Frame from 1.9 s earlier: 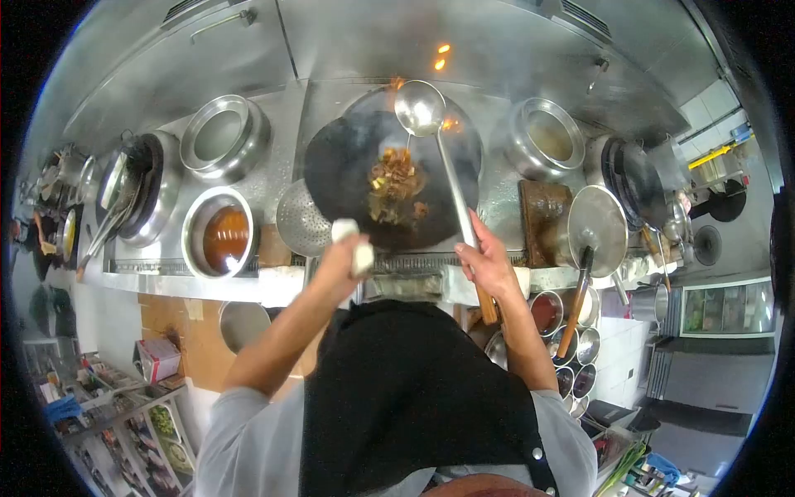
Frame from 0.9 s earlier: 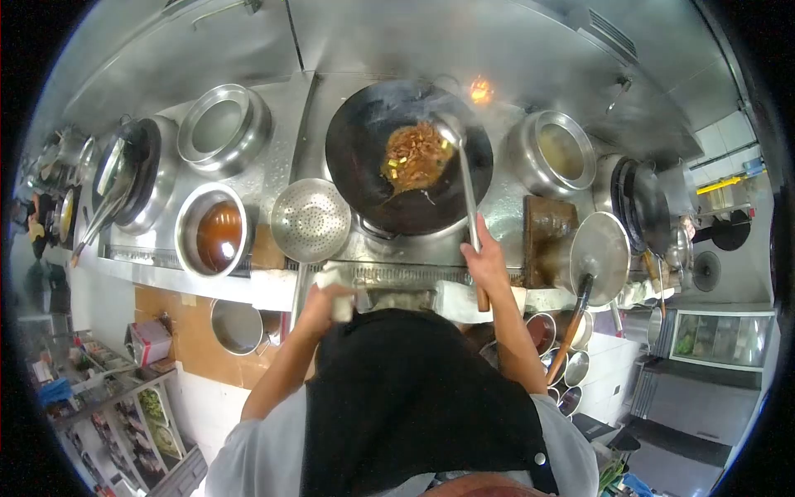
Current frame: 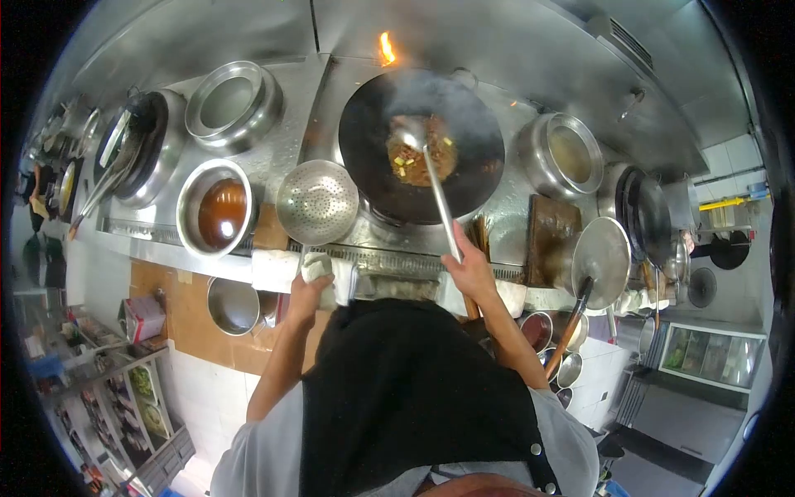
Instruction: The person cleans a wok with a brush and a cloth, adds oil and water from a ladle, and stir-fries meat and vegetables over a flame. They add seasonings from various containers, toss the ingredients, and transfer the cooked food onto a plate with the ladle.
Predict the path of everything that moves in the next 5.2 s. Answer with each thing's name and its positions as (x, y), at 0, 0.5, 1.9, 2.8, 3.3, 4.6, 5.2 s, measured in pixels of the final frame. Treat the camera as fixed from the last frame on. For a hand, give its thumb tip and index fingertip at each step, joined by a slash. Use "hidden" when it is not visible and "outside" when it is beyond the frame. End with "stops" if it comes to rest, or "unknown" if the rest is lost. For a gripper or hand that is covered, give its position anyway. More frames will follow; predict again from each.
black wok: (420, 147) (419, 150) (427, 157) (431, 131) (431, 131) (406, 203) (410, 195)
steel ladle with wooden handle: (441, 201) (440, 220) (454, 237) (451, 203) (451, 203) (430, 263) (462, 249)
white cloth: (318, 273) (379, 219) (376, 223) (329, 295) (326, 269) (354, 264) (352, 265)
stir-fried meat and vegetables: (421, 152) (408, 172) (437, 176) (431, 120) (431, 120) (409, 209) (410, 194)
left hand: (329, 277)/(325, 267) (377, 199)/(388, 216) (383, 217)/(384, 217) (339, 294)/(335, 290) (336, 273)/(334, 264) (363, 252)/(364, 253) (363, 260)/(361, 258)
right hand: (449, 258)/(459, 221) (446, 278)/(458, 240) (465, 289)/(473, 252) (447, 146)/(434, 139) (543, 233)/(527, 217) (438, 331)/(447, 291) (467, 318)/(479, 283)

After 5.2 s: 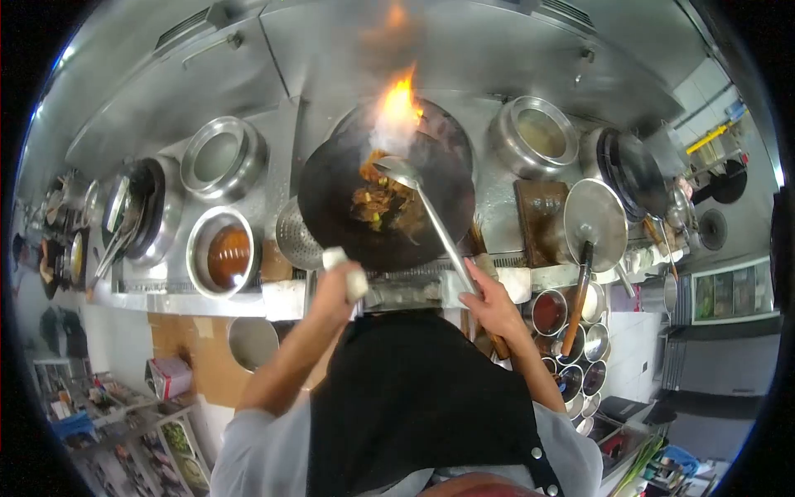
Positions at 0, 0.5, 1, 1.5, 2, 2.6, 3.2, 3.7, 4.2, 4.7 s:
black wok: (385, 198) (384, 195) (391, 178) (392, 177) (395, 229) (411, 272) stops
steel ladle with wooden handle: (445, 236) (476, 213) (479, 226) (512, 246) (496, 282) (495, 288) stops
white cloth: (347, 271) (357, 259) (372, 247) (372, 254) (371, 318) (395, 389) hidden hidden hidden (378, 393)
small metal spoon: hidden hidden hidden hidden hidden hidden (577, 453) (595, 414) (596, 410) (604, 396)
stir-fried meat and vegetables: (388, 199) (393, 186) (393, 177) (393, 170) (396, 209) (400, 264) stops
left hand: (355, 264)/(354, 264) (366, 253)/(365, 254) (378, 236)/(375, 239) (379, 247)/(378, 248) (379, 309)/(377, 312) (395, 375)/(400, 375) (415, 405)/(406, 403) (406, 414)/(397, 411) (394, 420)/(386, 416) (387, 402)/(380, 394)
right hand: (462, 297)/(466, 263) (472, 266)/(483, 232) (472, 282)/(486, 246) (491, 287)/(509, 263) (498, 313)/(512, 294) (518, 470)/(519, 470) (575, 460)/(575, 458) (598, 423)/(596, 420) (598, 421)/(595, 418) (612, 415)/(610, 408)

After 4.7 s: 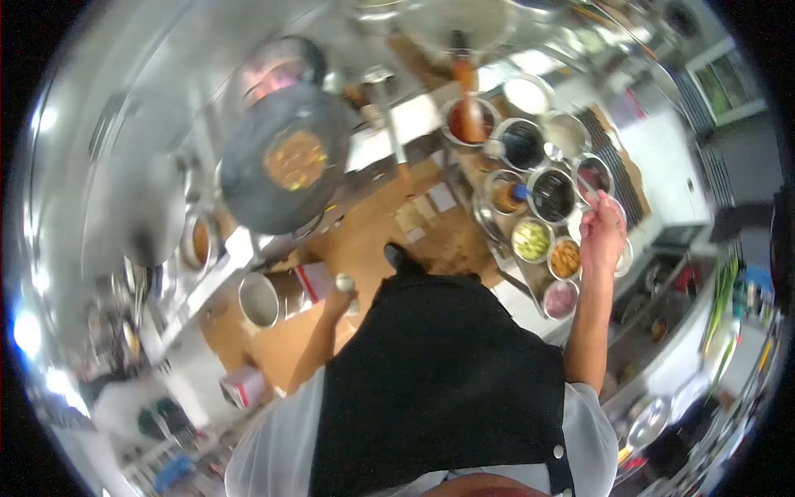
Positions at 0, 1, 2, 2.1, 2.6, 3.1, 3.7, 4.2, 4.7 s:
steel ladle with wooden handle: (393, 134) (393, 134) (393, 134) (393, 134) (405, 104) (414, 168) (252, 241) (217, 270) (210, 263)
white cloth: (345, 287) hidden hidden (339, 356) (310, 304) (375, 204) (242, 231) (204, 273) (193, 266)
small metal spoon: (574, 174) (585, 243) hidden hidden hidden hidden hidden hidden hidden
small sauce bottle: (493, 150) (493, 150) (493, 150) (493, 150) (493, 150) (493, 150) (493, 150) (481, 161) (320, 162)
left hand: (356, 292)/(350, 288) (352, 311)/(347, 311) (352, 353)/(347, 355) (349, 355)/(344, 357) (318, 305)/(312, 306) (362, 196)/(372, 193) (249, 222)/(255, 220) (204, 266)/(211, 264) (193, 262)/(200, 258)
right hand: (604, 198)/(598, 190) (604, 265)/(597, 254) (423, 192)/(425, 190) (411, 175)/(413, 174) (374, 189)/(379, 181) (431, 271)/(436, 267) (472, 157)/(514, 149) (436, 162)/(468, 155) (281, 189)/(292, 155)

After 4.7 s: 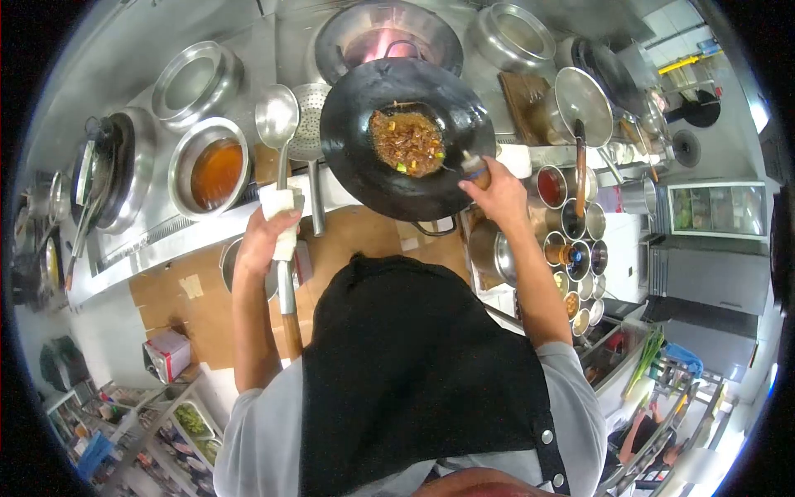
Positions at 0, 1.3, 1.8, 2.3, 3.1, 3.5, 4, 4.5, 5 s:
black wok: (406, 139) (406, 139) (406, 139) (406, 139) (414, 137) (411, 138) (390, 58) (393, 49) (395, 64)
steel ladle with wooden handle: (282, 217) (419, 189) (608, 232) (591, 229) (600, 227) (606, 216) (485, 89) (476, 60) (472, 65)
white cloth: (282, 217) (462, 177) (566, 245) (416, 279) (435, 237) (428, 230) (386, 117) (385, 101) (382, 109)
small sauce bottle: (475, 169) (560, 221) (554, 219) (554, 219) (554, 219) (554, 219) hidden hidden hidden
stir-fried meat and vegetables: (407, 143) (407, 143) (407, 143) (407, 143) (407, 143) (409, 141) (392, 69) (396, 66) (388, 69)
left hand: (295, 213)/(294, 208) (476, 170)/(467, 173) (575, 249)/(566, 233) (408, 261)/(412, 261) (430, 214)/(431, 221) (434, 215)/(429, 218) (393, 107)/(391, 110) (392, 93)/(393, 96) (386, 100)/(388, 103)
right hand: (465, 183)/(489, 158) (570, 228)/(589, 232) (607, 275)/(610, 262) (597, 252)/(595, 245) (608, 246)/(606, 248) (618, 255)/(612, 244) (518, 138)/(510, 108) (508, 96)/(507, 74) (510, 103)/(504, 80)

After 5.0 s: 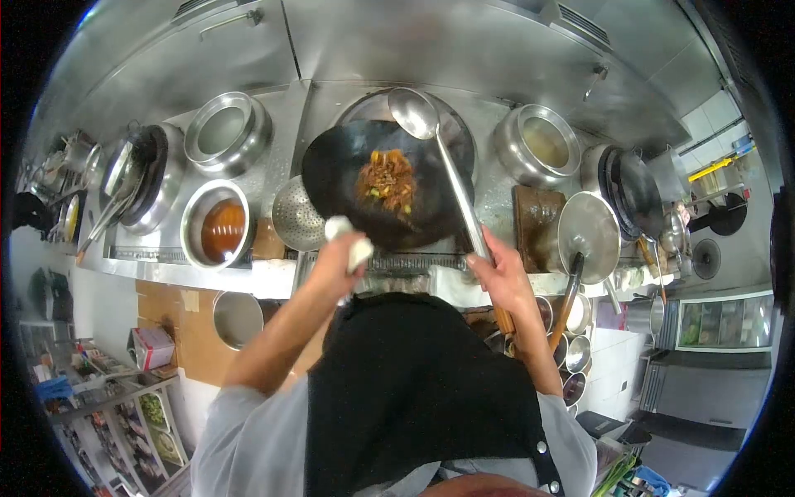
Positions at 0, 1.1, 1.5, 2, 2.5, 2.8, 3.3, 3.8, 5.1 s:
black wok: (386, 184) (376, 187) (376, 195) (392, 151) (392, 150) (392, 150) (386, 171) (398, 168) (390, 169)
steel ladle with wooden handle: (461, 199) (460, 201) (465, 204) (436, 222) (419, 187) (415, 171) (437, 203) (455, 208) (467, 233)
white cloth: (350, 242) (339, 244) (337, 266) (359, 212) (308, 292) (342, 249) (348, 250) (359, 226) (356, 232)
stir-fried meat and vegetables: (386, 181) (386, 178) (389, 164) (394, 141) (389, 144) (384, 153) (395, 166) (402, 173) (394, 164)
left hand: (356, 234)/(358, 236) (349, 236)/(348, 241) (347, 262)/(348, 262) (361, 199)/(367, 212) (315, 287)/(319, 283) (342, 232)/(352, 237) (354, 246)/(353, 245) (366, 219)/(366, 218) (364, 227)/(364, 229)
right hand: (471, 263)/(478, 231) (453, 274)/(470, 235) (453, 275)/(472, 236) (448, 262)/(454, 229) (420, 222)/(429, 200) (413, 204)/(426, 178) (444, 252)/(454, 218) (441, 266)/(455, 237) (451, 272)/(457, 248)

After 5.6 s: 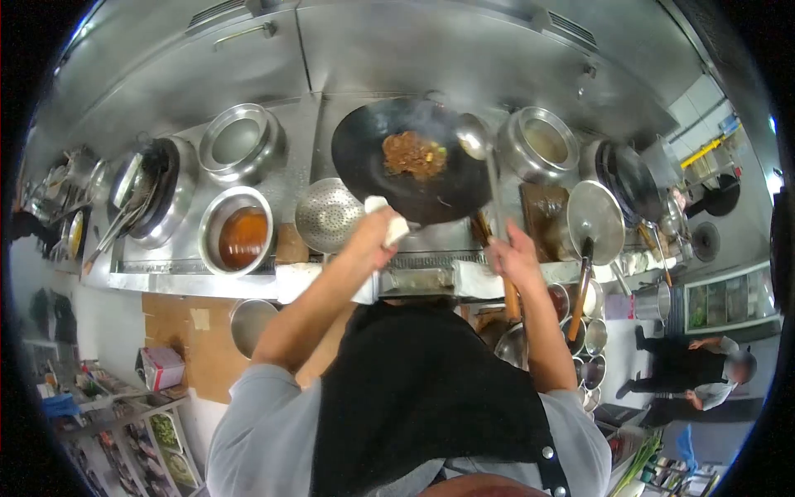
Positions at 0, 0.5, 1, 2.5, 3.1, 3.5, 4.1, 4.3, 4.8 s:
black wok: (410, 162) (425, 219) (433, 213) outside outside outside stops
steel ladle with wooden handle: (498, 211) (462, 273) (501, 306) outside outside outside stops
white cloth: (388, 220) (393, 293) (392, 307) outside outside stops
stir-fried meat and vegetables: (414, 155) (430, 217) (475, 241) outside outside outside stops
left hand: (394, 212)/(396, 217) (402, 283)/(400, 286) (402, 303)/(399, 299) outside outside stops
right hand: (492, 242)/(495, 219) (475, 284)/(463, 282) (515, 331)/(503, 323) outside outside outside stops

